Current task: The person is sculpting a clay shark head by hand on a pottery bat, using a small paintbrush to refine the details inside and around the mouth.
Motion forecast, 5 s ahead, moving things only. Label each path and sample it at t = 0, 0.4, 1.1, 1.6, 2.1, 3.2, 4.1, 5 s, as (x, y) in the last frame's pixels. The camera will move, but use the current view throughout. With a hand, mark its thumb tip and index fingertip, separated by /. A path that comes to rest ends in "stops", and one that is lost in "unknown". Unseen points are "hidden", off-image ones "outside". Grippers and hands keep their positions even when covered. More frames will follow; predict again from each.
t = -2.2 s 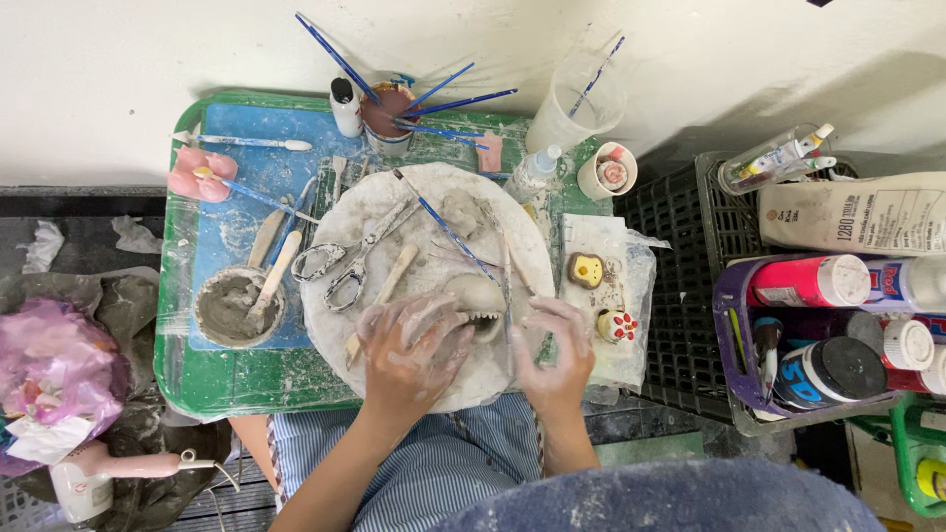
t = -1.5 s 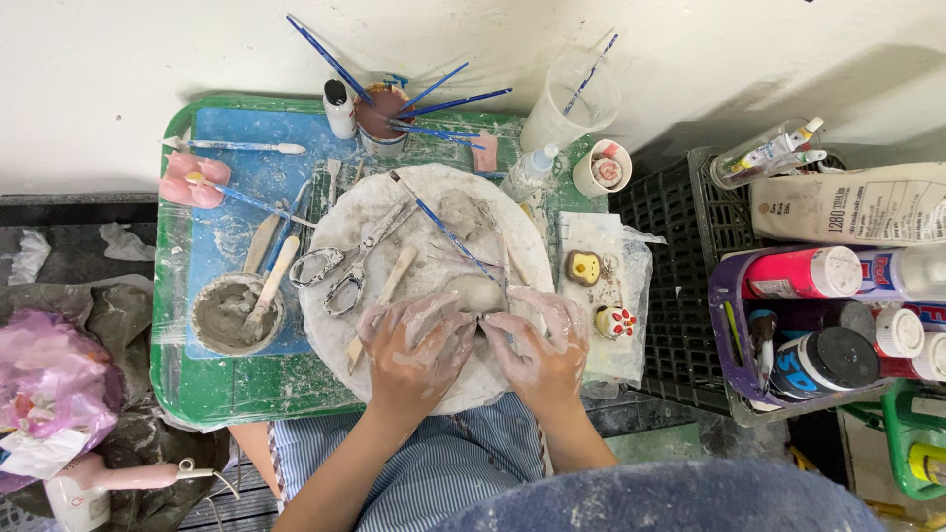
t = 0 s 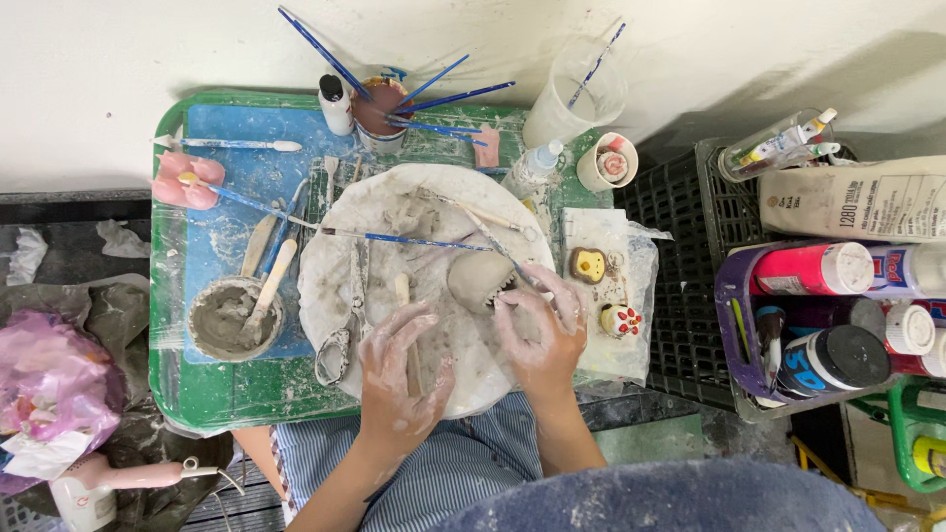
left hand: (448, 365)/(430, 320) (478, 363)/(480, 321) (481, 349)/(480, 308) (466, 352)/(465, 315) (452, 352)/(447, 315) (448, 346)/(445, 312) (447, 350)/(441, 313) (445, 352)/(438, 314)
right hand: (500, 305)/(510, 298) (505, 314)/(510, 302) (509, 317)/(511, 302) (522, 310)/(528, 297) (513, 308)/(522, 298) stops

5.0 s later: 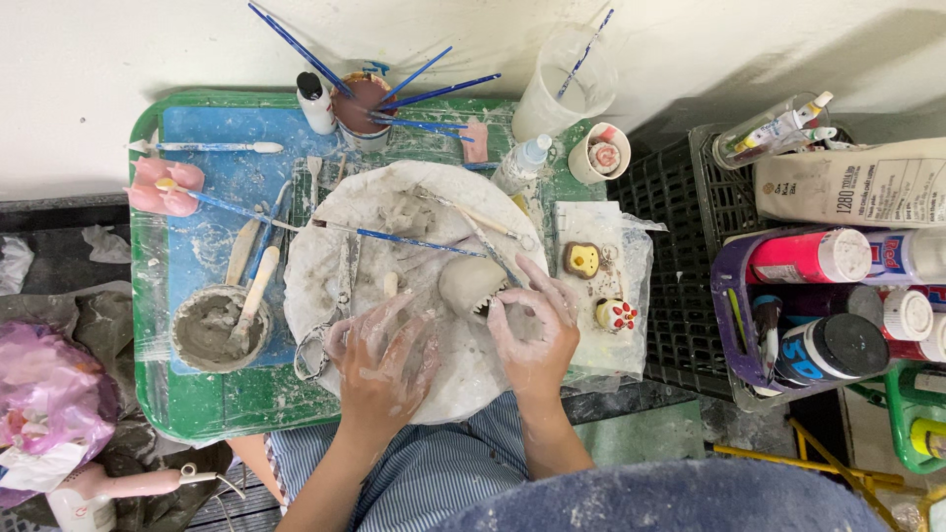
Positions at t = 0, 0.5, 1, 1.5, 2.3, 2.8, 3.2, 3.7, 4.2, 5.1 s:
right hand: (494, 305)/(502, 299) (497, 308)/(513, 303) (504, 297)/(516, 294) (504, 299)/(513, 293) (508, 305)/(519, 298) (505, 306)/(515, 298) (498, 304)/(513, 299) (504, 301)/(507, 298) (501, 303)/(504, 300) (506, 304)/(521, 296)

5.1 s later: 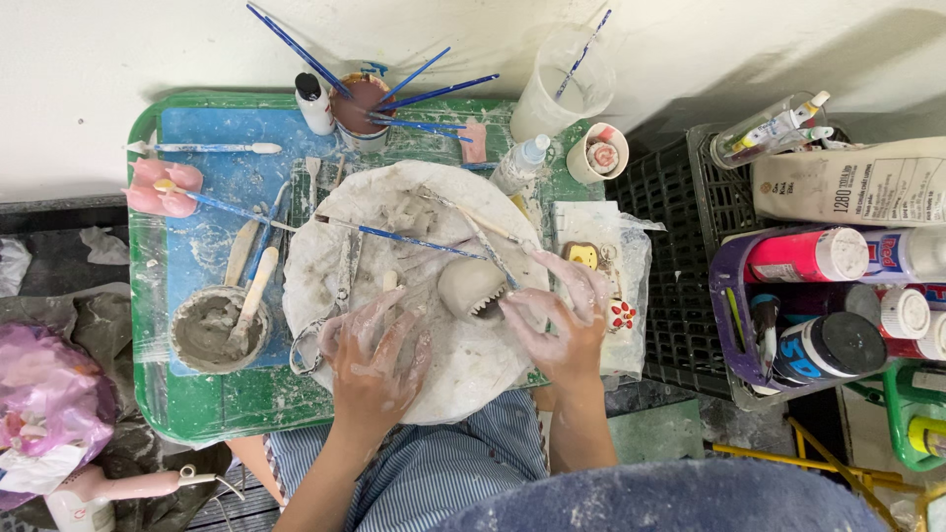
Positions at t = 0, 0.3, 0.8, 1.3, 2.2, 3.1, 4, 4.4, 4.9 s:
grey clay shark head: (473, 290) (472, 290) (473, 289) (464, 304) stops
left hand: (424, 345)/(414, 314) (423, 347)/(412, 314) (425, 347)/(415, 312) (415, 345)/(402, 303) (408, 247)/(410, 231) (399, 237)/(406, 217) (388, 338)/(371, 316) (392, 347)/(375, 323) (391, 349)/(373, 324)
right hand: (504, 303)/(520, 294) (496, 307)/(511, 299) (494, 309)/(501, 303) (525, 309)/(545, 298) (525, 313)/(528, 296) (525, 306)/(526, 291) (504, 322)/(513, 310) (476, 332)/(492, 324) (462, 332)/(476, 307)

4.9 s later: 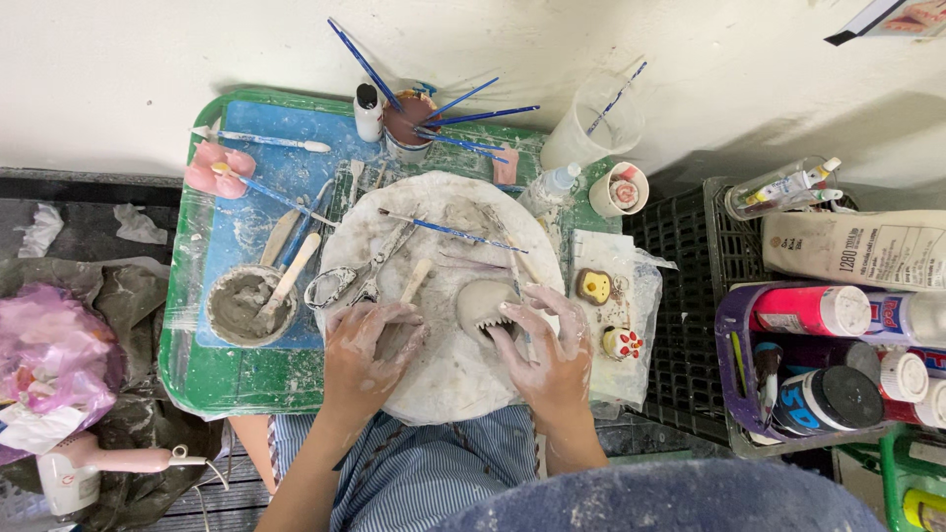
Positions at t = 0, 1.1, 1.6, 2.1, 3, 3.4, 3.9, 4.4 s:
grey clay shark head: (488, 312) (489, 310) (488, 308) (488, 308) (491, 308) (495, 289) stops
left hand: (420, 338)/(408, 311) (420, 336)/(411, 314) (421, 336)/(412, 313) (423, 338)/(412, 312) (423, 340)/(411, 309) (444, 378)/(428, 350) (408, 344)/(394, 317) (414, 343)/(396, 319)
right hand: (491, 329)/(511, 305) (496, 329)/(523, 295) (493, 331)/(519, 299) (494, 333)/(519, 303) (503, 331)/(519, 324) (517, 318)/(533, 312) (516, 308)/(528, 296) (514, 307)/(526, 295)

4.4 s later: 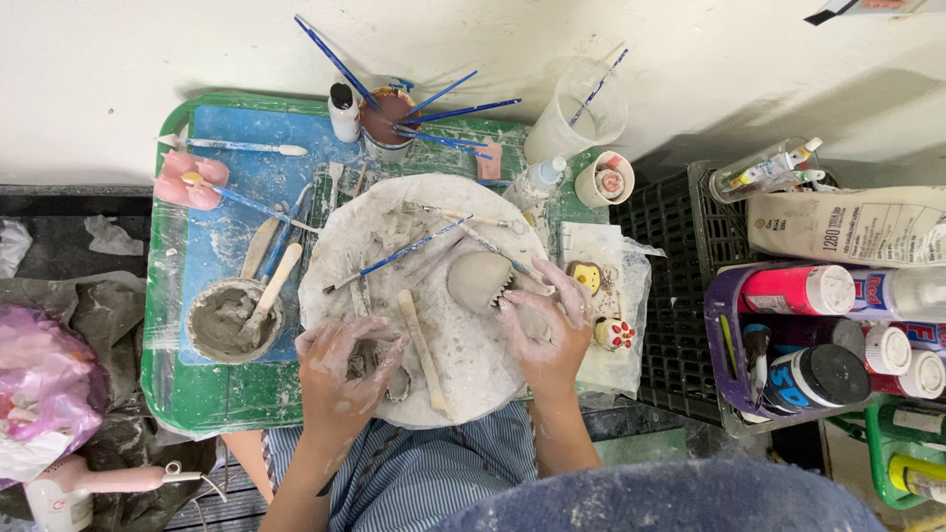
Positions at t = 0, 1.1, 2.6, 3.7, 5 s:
grey clay shark head: (480, 282) (481, 282) (480, 282) (469, 319) (469, 319)
left hand: (402, 350)/(382, 328) (400, 350)/(380, 327) (400, 352)/(379, 324) (391, 334)/(385, 309) (465, 378)/(454, 343)
right hand: (501, 308)/(513, 295) (505, 303)/(514, 293) (497, 311)/(507, 304) (525, 306)/(535, 285) (475, 371)/(484, 360)

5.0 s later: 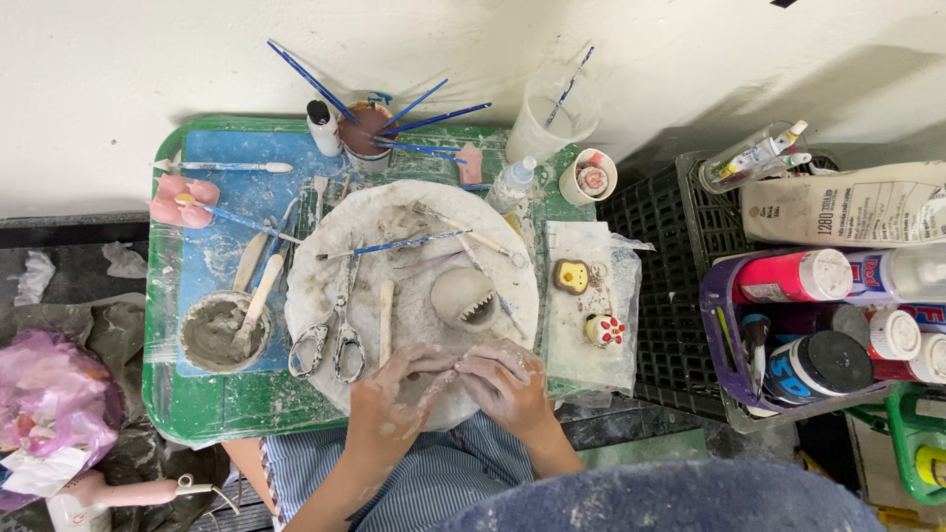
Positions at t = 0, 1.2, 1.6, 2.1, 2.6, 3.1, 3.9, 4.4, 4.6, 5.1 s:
round white pottery bat: (412, 304) (423, 302) (431, 309) (424, 315) (420, 314) (422, 313) (412, 313) stops
grey clay shark head: (464, 300) (464, 300) (464, 300) (464, 300) (464, 300) (464, 300) (464, 300) (442, 336) stops
left hand: (446, 383)/(434, 349) (399, 356)/(386, 328) (381, 349)/(370, 329) (373, 352)/(363, 328) (374, 340)/(358, 320) (460, 274)/(454, 252) (416, 334)/(416, 306) (432, 383)/(422, 360) stops
right hand: (459, 376)/(465, 364) (508, 348)/(509, 345) (485, 372)/(482, 365) (474, 380)/(472, 376) (513, 349)/(512, 345) (525, 300)/(535, 295) (486, 283)/(481, 265) (487, 283)/(487, 256) stops

